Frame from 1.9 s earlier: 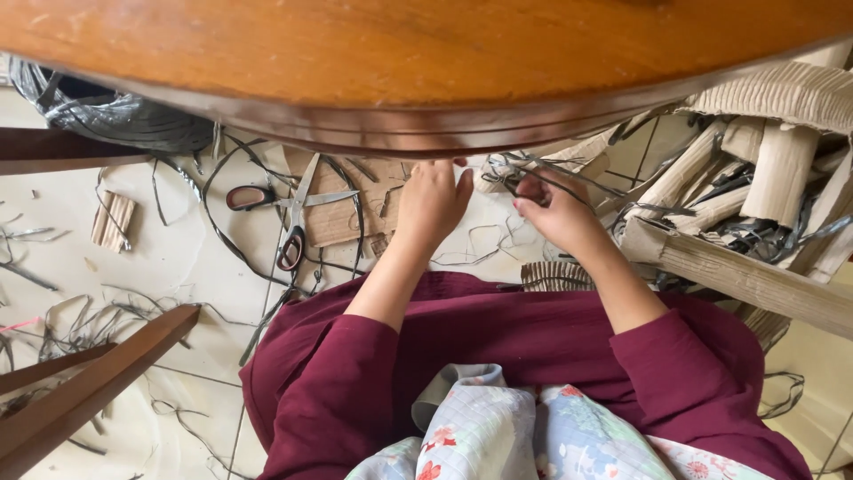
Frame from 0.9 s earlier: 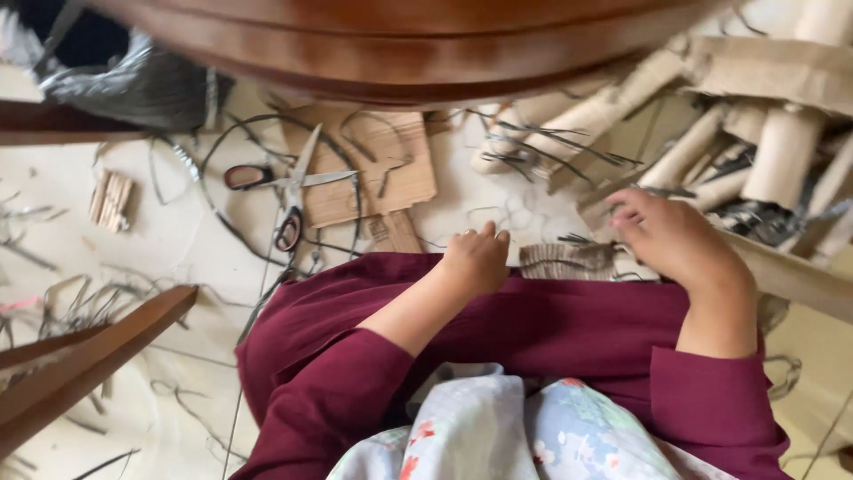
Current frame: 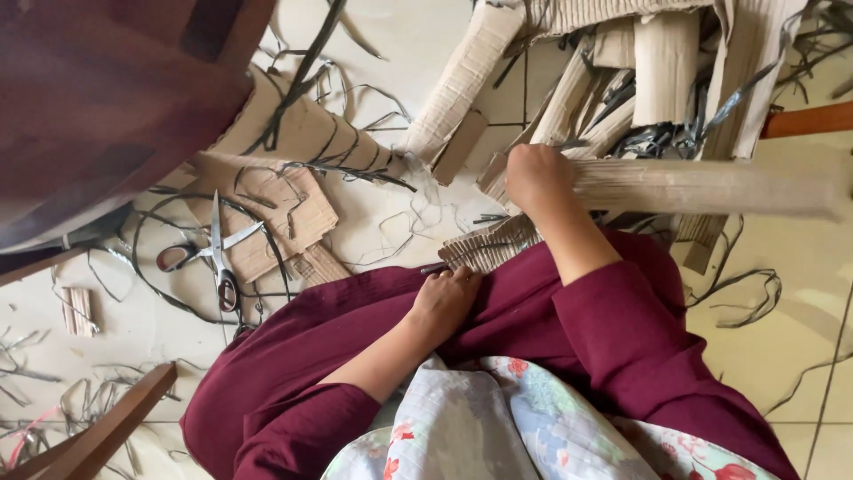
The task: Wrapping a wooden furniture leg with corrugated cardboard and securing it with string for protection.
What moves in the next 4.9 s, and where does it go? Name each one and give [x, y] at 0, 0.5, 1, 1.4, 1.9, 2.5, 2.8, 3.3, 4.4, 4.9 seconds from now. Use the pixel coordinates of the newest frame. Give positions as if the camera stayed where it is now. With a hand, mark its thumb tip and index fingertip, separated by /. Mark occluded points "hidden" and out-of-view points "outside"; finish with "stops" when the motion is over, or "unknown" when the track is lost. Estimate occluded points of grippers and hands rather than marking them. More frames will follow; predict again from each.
long folded cardboard sleeve: [693, 187] [668, 186] stops
dark plastic string piece: hidden [479, 180] [458, 189] [384, 247] [384, 204] [441, 160] [425, 208] [426, 209] [400, 105] [407, 151]
left hand: [466, 291]/[475, 280] [463, 270]/[463, 239] [457, 220]/[469, 231] [376, 247]/[391, 236] [384, 206]/[395, 210] [407, 214]/[399, 191] [416, 214]/[411, 189] [415, 221]/[408, 193] [367, 169]/[331, 125] [390, 167]/[380, 130]
right hand: [517, 176]/[517, 177] [472, 187]/[476, 189] [464, 146]/[457, 157] [397, 264]/[396, 266] [410, 209]/[404, 199] [456, 155]/[468, 163] [435, 214]/[461, 229] [439, 214]/[469, 227] [410, 115]/[414, 125] [423, 132]/[424, 145]

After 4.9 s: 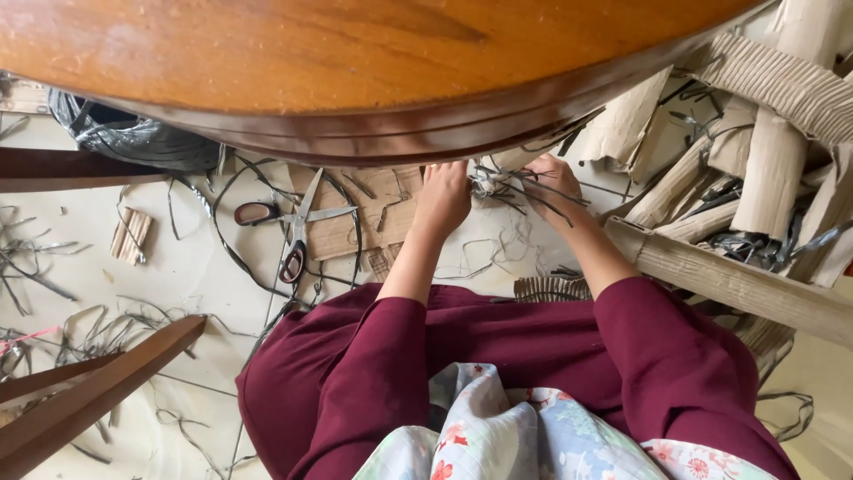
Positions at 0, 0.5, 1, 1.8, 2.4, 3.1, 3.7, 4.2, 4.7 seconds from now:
dark plastic string piece: [493, 180] [490, 184] [483, 195] [501, 215] [522, 220] [501, 229] [496, 220] stops
left hand: [465, 189]/[470, 152] [463, 189]/[465, 179] [456, 205]/[456, 201] [504, 215]/[498, 210] [507, 208]/[507, 208] [500, 220]/[501, 221] [499, 219]/[495, 215] [488, 220]/[488, 211] [486, 225]/[486, 217]
right hand: [521, 168]/[516, 180] [509, 180]/[511, 187] [512, 192]/[508, 195] [518, 192]/[516, 197] [547, 210]/[544, 214] [519, 237]/[506, 236] [509, 243]/[502, 248] [501, 224]/[497, 218] [555, 249]/[553, 244]

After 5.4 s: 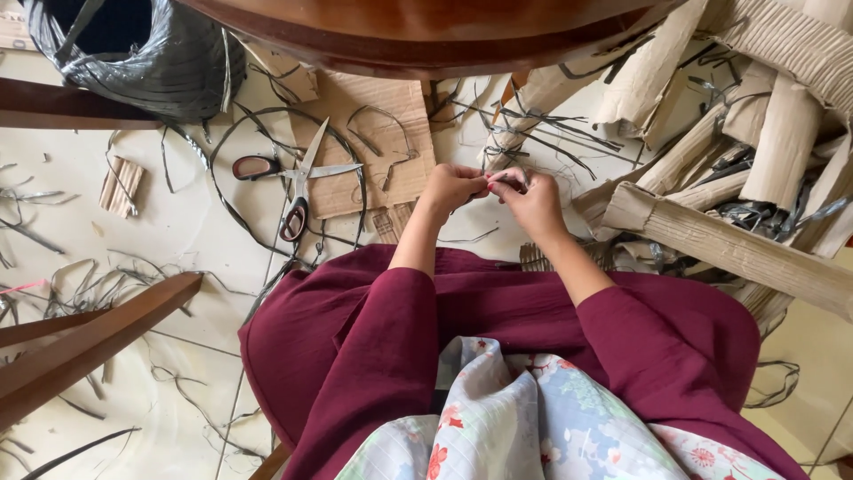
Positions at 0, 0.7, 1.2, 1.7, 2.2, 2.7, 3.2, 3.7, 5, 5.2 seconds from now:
dark plastic string piece: [490, 180] [490, 182] [489, 186] [489, 173] [497, 159] [501, 160] [510, 157] [503, 164] [505, 179] [502, 177]
left hand: [488, 181]/[485, 177] [487, 187]/[489, 187] [485, 192]/[484, 199] [469, 150]/[478, 169] [451, 138]/[464, 151] [481, 148]/[485, 166] [497, 165]/[494, 166] stops
right hand: [491, 187]/[491, 178] [490, 170]/[492, 181] [492, 164]/[491, 192] [491, 187]/[502, 202] [522, 172]/[529, 189] [525, 167]/[526, 179] [522, 167]/[527, 177] [509, 181]/[515, 195] [501, 160]/[506, 176] [503, 170]/[504, 172]

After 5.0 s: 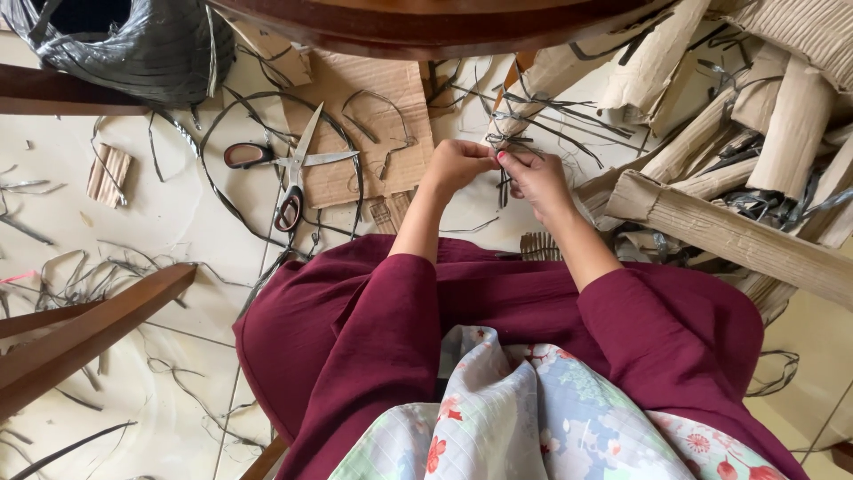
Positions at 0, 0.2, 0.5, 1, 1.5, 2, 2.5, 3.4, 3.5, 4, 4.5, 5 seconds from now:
dark plastic string piece: [503, 171] [499, 169] [502, 159] [499, 157] [496, 155] [498, 153] [500, 148] [496, 143] [498, 147] [506, 142] [498, 142] [498, 142]
left hand: [496, 162]/[494, 159] [494, 156]/[491, 157] [491, 157]/[489, 162] [496, 155]/[489, 161] [490, 162]/[488, 165] [488, 160]/[486, 156] [489, 157]/[492, 149] [487, 161]/[482, 157] [481, 156]/[476, 152] [480, 151]/[475, 149] [434, 233]/[425, 212] [440, 227]/[418, 200]
right hand: [499, 151]/[504, 168] [500, 162]/[502, 163] [500, 161]/[502, 157] [503, 154]/[502, 147] [497, 154]/[505, 152] [500, 155]/[516, 146] [502, 155]/[516, 140] [502, 153]/[502, 150] [506, 157]/[505, 150] [535, 147]/[529, 147] [517, 194]/[520, 193] [394, 102]/[419, 67]

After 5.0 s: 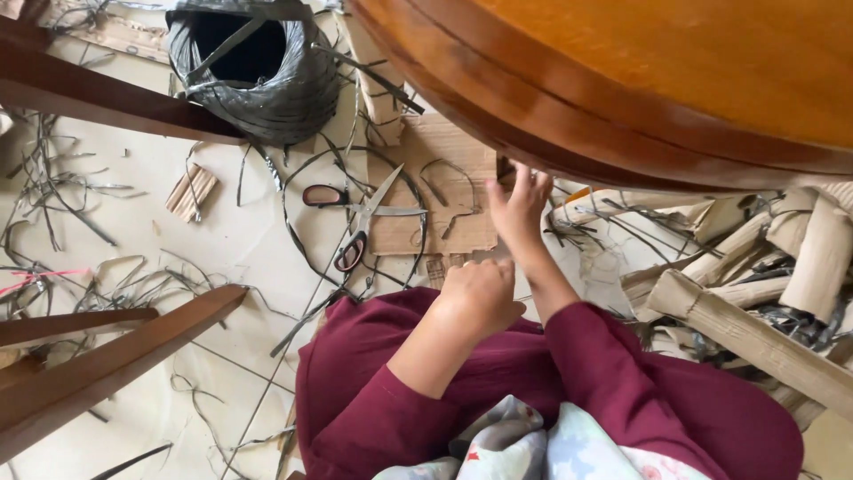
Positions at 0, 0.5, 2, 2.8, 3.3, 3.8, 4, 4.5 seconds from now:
thin dark string scrap: hidden hidden hidden [538, 179] [509, 268] [510, 268] [513, 268] [592, 287]
left hand: [522, 307]/[498, 276] [523, 299]/[503, 266] [549, 347]/[541, 333] [543, 339]/[537, 345] [528, 327]/[517, 305] [529, 330]/[526, 321] [526, 329]/[524, 318] [519, 305]/[508, 279]
right hand: [481, 183]/[512, 158] [492, 235]/[510, 211] [493, 254]/[509, 217] [495, 277]/[508, 237] [549, 311]/[559, 294] [515, 245]/[516, 213] [517, 260]/[523, 259] [595, 286]/[597, 278]

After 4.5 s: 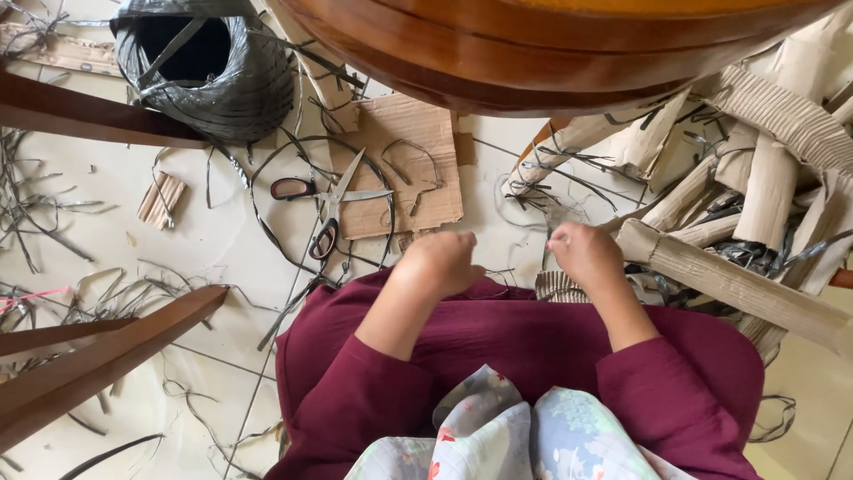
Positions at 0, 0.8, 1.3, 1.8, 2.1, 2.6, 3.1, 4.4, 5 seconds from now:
round wooden table: [546, 43] [546, 43] [546, 43] outside outside outside outside outside outside
thin dark string scrap: [546, 247] [511, 246] [511, 246] [511, 246] [511, 246] hidden hidden hidden hidden
left hand: [476, 270]/[466, 249] [476, 228]/[474, 209] [538, 143]/[497, 55] [520, 107]/[517, 65] [457, 106]/[462, 144] [415, 58]/[450, 98] [438, 37]/outside [458, 151]/[404, 87] [437, 116]/[407, 98]
right hand: [553, 248]/[555, 241] [525, 215]/[529, 221] [518, 219]/[525, 231] outside outside outside [775, 67]/[720, 27] [654, 93]/[685, 71] [585, 72]/[647, 36]

